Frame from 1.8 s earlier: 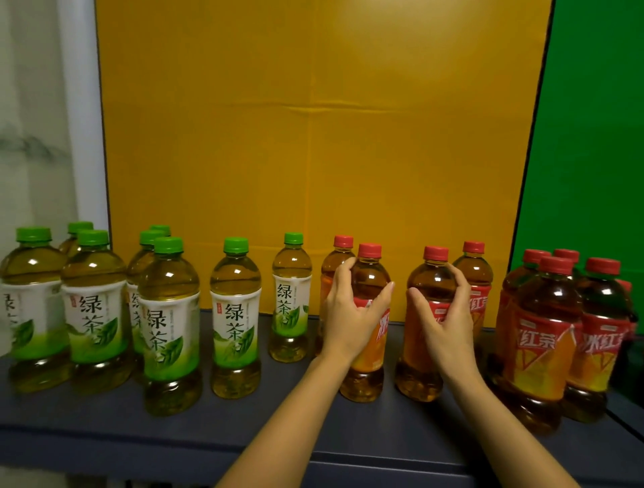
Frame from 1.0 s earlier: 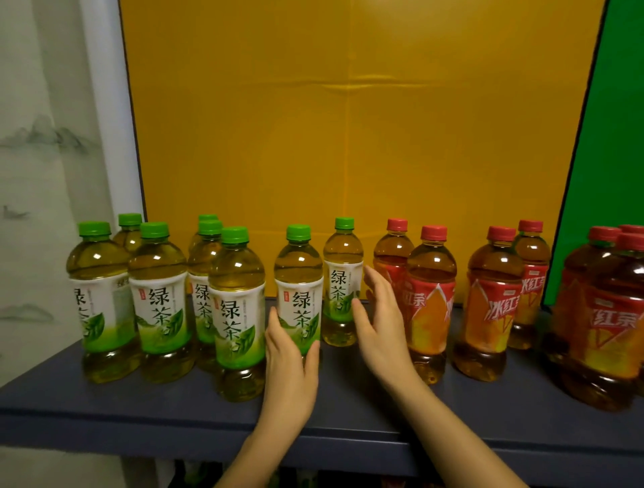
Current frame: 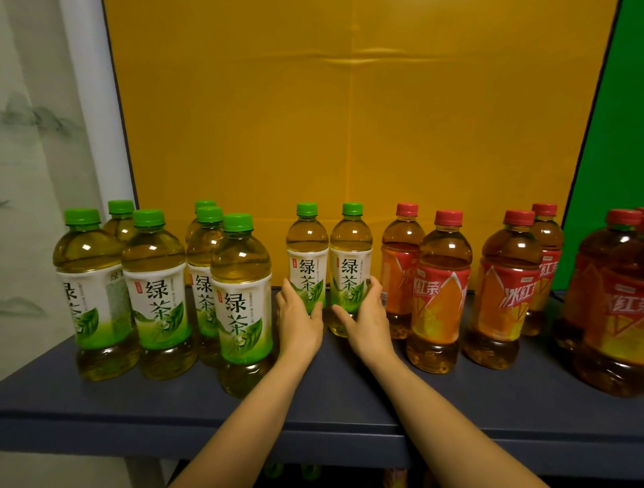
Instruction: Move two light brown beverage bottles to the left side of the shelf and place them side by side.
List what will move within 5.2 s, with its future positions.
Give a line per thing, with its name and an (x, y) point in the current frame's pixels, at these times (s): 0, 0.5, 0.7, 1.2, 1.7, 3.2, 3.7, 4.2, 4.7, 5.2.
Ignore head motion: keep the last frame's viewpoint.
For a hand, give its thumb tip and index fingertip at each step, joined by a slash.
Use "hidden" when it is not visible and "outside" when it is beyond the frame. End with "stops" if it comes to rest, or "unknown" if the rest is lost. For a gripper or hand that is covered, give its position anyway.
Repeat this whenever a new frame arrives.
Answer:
green tea bottle: (157, 295) (157, 295) (157, 295) (157, 295) (157, 295) (157, 295) (167, 292) (167, 289) (191, 282) (214, 271)
green tea bottle: (204, 286) (204, 286) (204, 286) (208, 289) (230, 287) (311, 290) stops
green tea bottle: (197, 225) (197, 225) (197, 225) (197, 225) (197, 225) (197, 225) (215, 267) (230, 261) (262, 271) (259, 271)
green tea bottle: (243, 304) (243, 304) (243, 304) (279, 298) (351, 290) (363, 288) stops
green tea bottle: (307, 270) (285, 256) stops
green tea bottle: (350, 269) (336, 231) stops
left hand: (319, 302)/(283, 275) (307, 345)/(309, 329) (230, 343)/(236, 340) (234, 334)/(180, 297) (253, 328)/(204, 296) (202, 322)/(203, 307) (191, 330)/(149, 306) (186, 328)/(153, 300) (205, 319)/(179, 290) (226, 304)/(208, 281)
right hand: (334, 306)/(363, 271) (320, 306)/(316, 285) (241, 332)/(263, 295) (248, 338)/(281, 300) (325, 323)/(352, 285) (322, 329)/(330, 300) (209, 298)/(236, 266) (205, 294)/(238, 275) (239, 304)/(281, 276) (237, 302)/(277, 276)

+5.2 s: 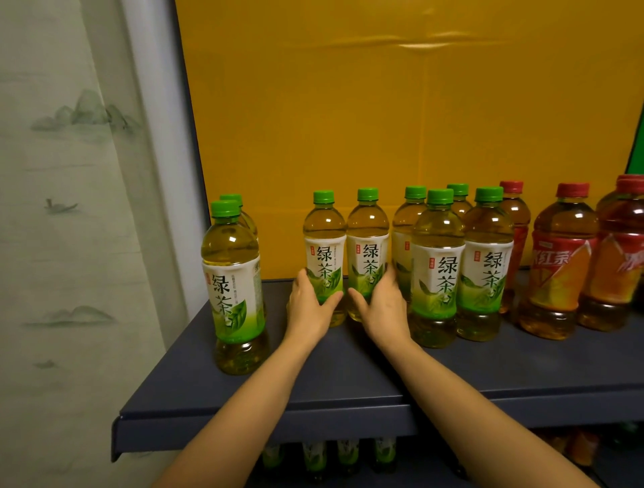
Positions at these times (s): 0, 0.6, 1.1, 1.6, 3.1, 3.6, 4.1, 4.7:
green tea bottle: (233, 288) (233, 288) (237, 287) (203, 289) (275, 288) (320, 274) stops
green tea bottle: (248, 224) (248, 224) (248, 224) (242, 266) (378, 271) (377, 271) (375, 268) (381, 267)
green tea bottle: (325, 259) (340, 218) stops
green tea bottle: (367, 256) (371, 255) (355, 215) stops
left hand: (340, 290)/(313, 270) (341, 309)/(325, 280) (267, 314)/(231, 282) (238, 307)/(192, 289) (297, 326)/(270, 283) (341, 305)/(308, 271) (348, 308)/(314, 269) (363, 312)/(321, 261)
right hand: (350, 287)/(382, 260) (356, 290)/(386, 254) (287, 277)/(285, 257) (221, 311)/(249, 269) (355, 311)/(384, 269) (363, 300)/(382, 266) (361, 304)/(383, 258) (468, 269)/(470, 253)

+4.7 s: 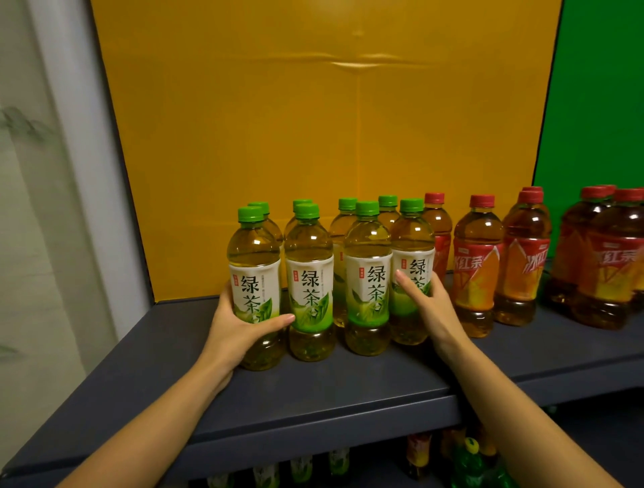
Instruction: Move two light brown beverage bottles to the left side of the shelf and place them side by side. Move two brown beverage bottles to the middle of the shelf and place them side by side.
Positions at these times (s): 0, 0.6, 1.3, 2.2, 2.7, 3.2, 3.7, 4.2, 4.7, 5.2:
green tea bottle: (255, 288) (253, 287) (233, 298) stops
green tea bottle: (412, 272) (404, 270) (388, 274) stops
red-capped iced tea bottle: (614, 260) (614, 260) (614, 260) (588, 260) (549, 249) (520, 258) stops
red-capped iced tea bottle: (573, 244) (573, 244) (573, 244) (573, 244) (573, 244) (573, 244) (573, 244) (573, 244) (567, 234) (554, 236)
red-capped iced tea bottle: hidden hidden (597, 201) (597, 201) (597, 201) (597, 201) (626, 227) outside outside outside
left hand: (297, 325)/(257, 275) (297, 312)/(271, 279) (391, 299)/(389, 294) (643, 282)/(578, 243) (618, 262)/(609, 209) (633, 280)/(603, 242) (601, 260)/(563, 234) (595, 258)/(563, 243) (580, 249)/(538, 229) (561, 253)/(523, 235)
right hand: (395, 276)/(401, 260) (389, 270)/(389, 253) (542, 266)/(541, 252) (621, 268)/(626, 243) (632, 262)/outside (622, 255)/(627, 235) (624, 257)/(628, 237) (627, 259)/(626, 237) (624, 264)/(631, 239) (627, 263)/(632, 238)

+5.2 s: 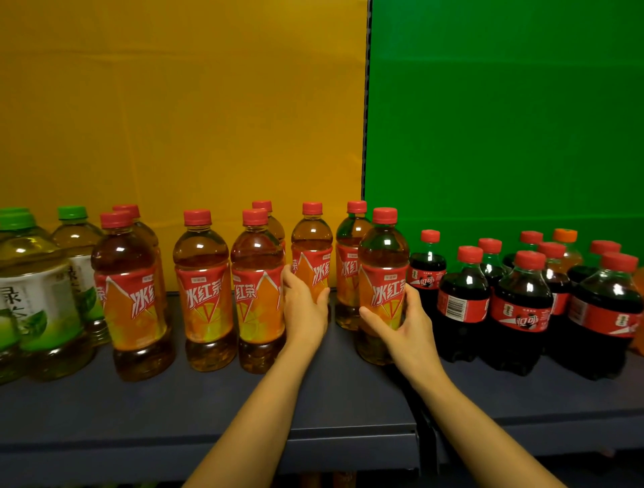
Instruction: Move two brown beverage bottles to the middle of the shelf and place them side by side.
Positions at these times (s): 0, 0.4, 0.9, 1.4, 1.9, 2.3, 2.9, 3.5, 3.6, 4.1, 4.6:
red-capped iced tea bottle: (204, 290) (204, 290) (204, 290) (204, 290) (204, 290) (204, 290) (204, 290) (211, 274) (213, 271) (219, 264) (200, 228)
red-capped iced tea bottle: (274, 229) (274, 229) (274, 229) (274, 229) (274, 229) (274, 229) (274, 229) (268, 266) (269, 265) (266, 262) (253, 227)
red-capped iced tea bottle: (259, 291) (259, 291) (259, 291) (260, 287) (309, 286) (320, 282) (315, 285) stops
red-capped iced tea bottle: (312, 266) (312, 265) (268, 243) stops
red-capped iced tea bottle: (381, 286) (375, 285) (368, 282) stops
left hand: (328, 286)/(286, 261) (329, 286)/(286, 259) (315, 316)/(312, 306) (281, 320)/(237, 283) (327, 320)/(293, 279) (340, 315)/(307, 282) (227, 319)/(187, 281) (229, 304)/(188, 273) (232, 299)/(192, 269) (237, 292)/(203, 263) (198, 327)/(200, 302)
right hand: (358, 310)/(386, 277) (350, 309)/(378, 277) (343, 309)/(373, 276) (345, 316)/(372, 284) (342, 320)/(376, 287) (340, 317)/(377, 286) (291, 309)/(279, 289) (247, 297)/(287, 271) (246, 299)/(288, 272) (251, 297)/(291, 271) (224, 313)/(229, 276)

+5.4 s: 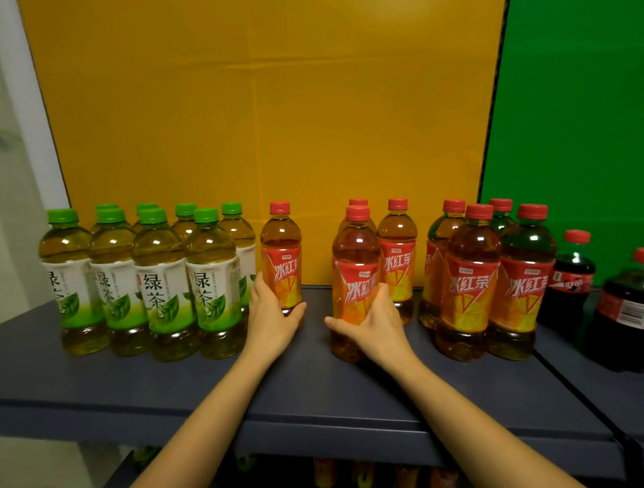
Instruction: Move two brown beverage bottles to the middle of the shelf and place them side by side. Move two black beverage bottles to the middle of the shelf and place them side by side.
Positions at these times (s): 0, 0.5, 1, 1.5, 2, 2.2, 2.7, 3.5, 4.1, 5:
red-capped iced tea bottle: (282, 264) (284, 268) (344, 279) (360, 274) (359, 275) (358, 277) (359, 274) (348, 276) stops
red-capped iced tea bottle: (356, 284) (409, 278) stops
red-capped iced tea bottle: (522, 282) (522, 282) (522, 282) (522, 282) (522, 283) (519, 284) (514, 281) stops
small cola bottle: (569, 280) (569, 280) (569, 280) (569, 280) (569, 280) (569, 280) (569, 280) (569, 280) (557, 272) (558, 280)
small cola bottle: (623, 310) (623, 310) (623, 310) (623, 310) (623, 310) (623, 310) (623, 310) (623, 310) (626, 307) (613, 291)
left hand: (304, 303)/(262, 268) (310, 292)/(269, 264) (372, 310)/(333, 273) (390, 307)/(349, 271) (400, 309)/(355, 261) (399, 310)/(359, 263) (396, 300)/(352, 258) (589, 346)/(582, 321) (574, 308)/(528, 273) (577, 297)/(537, 279)
right hand: (324, 318)/(363, 284) (371, 304)/(425, 276) (392, 307)/(433, 273) (399, 308)/(441, 271) (525, 262)/(546, 240) (494, 285)/(502, 262) (492, 281)/(501, 260) outside (627, 338)/outside (590, 307)/(635, 296)

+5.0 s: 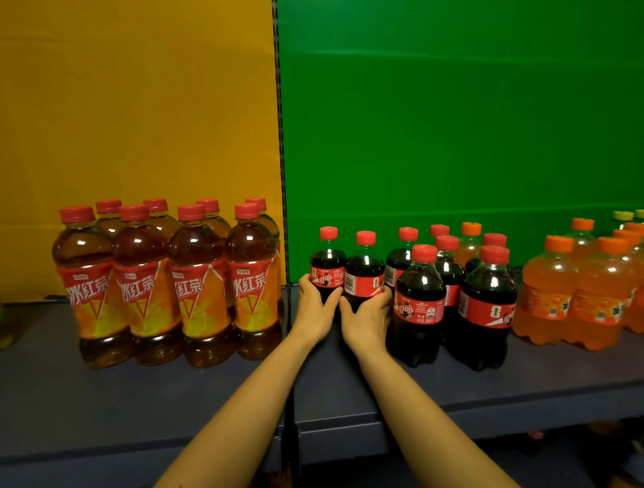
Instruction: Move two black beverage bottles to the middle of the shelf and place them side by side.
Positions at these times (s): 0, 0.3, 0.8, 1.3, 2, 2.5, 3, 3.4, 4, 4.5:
small cola bottle: (364, 281) (362, 276) (360, 274) (358, 275) (368, 246) stops
small cola bottle: (401, 268) (401, 268) (401, 268) (401, 268) (401, 268) (399, 275) (400, 226) (339, 275) (327, 305) (322, 298)
small cola bottle: (419, 306) (419, 306) (419, 306) (419, 306) (417, 307) (492, 290) (492, 282) (411, 286) (368, 299) (365, 296)
left hand: (337, 289)/(314, 274) (334, 288)/(310, 274) (334, 289)/(303, 273) (327, 288)/(306, 258) (386, 260)/(382, 236) (423, 248)/(397, 233) (406, 185)/(391, 178) (355, 227)/(352, 215) (345, 281)/(337, 254) (344, 317)/(315, 274)
right hand: (342, 298)/(386, 284) (345, 299)/(384, 282) (346, 296)/(374, 281) (351, 308)/(379, 277) (389, 319)/(439, 276) (462, 311)/(520, 249) (468, 303)/(519, 234) (394, 310)/(430, 244) (353, 321)/(382, 266) (351, 316)/(379, 274)

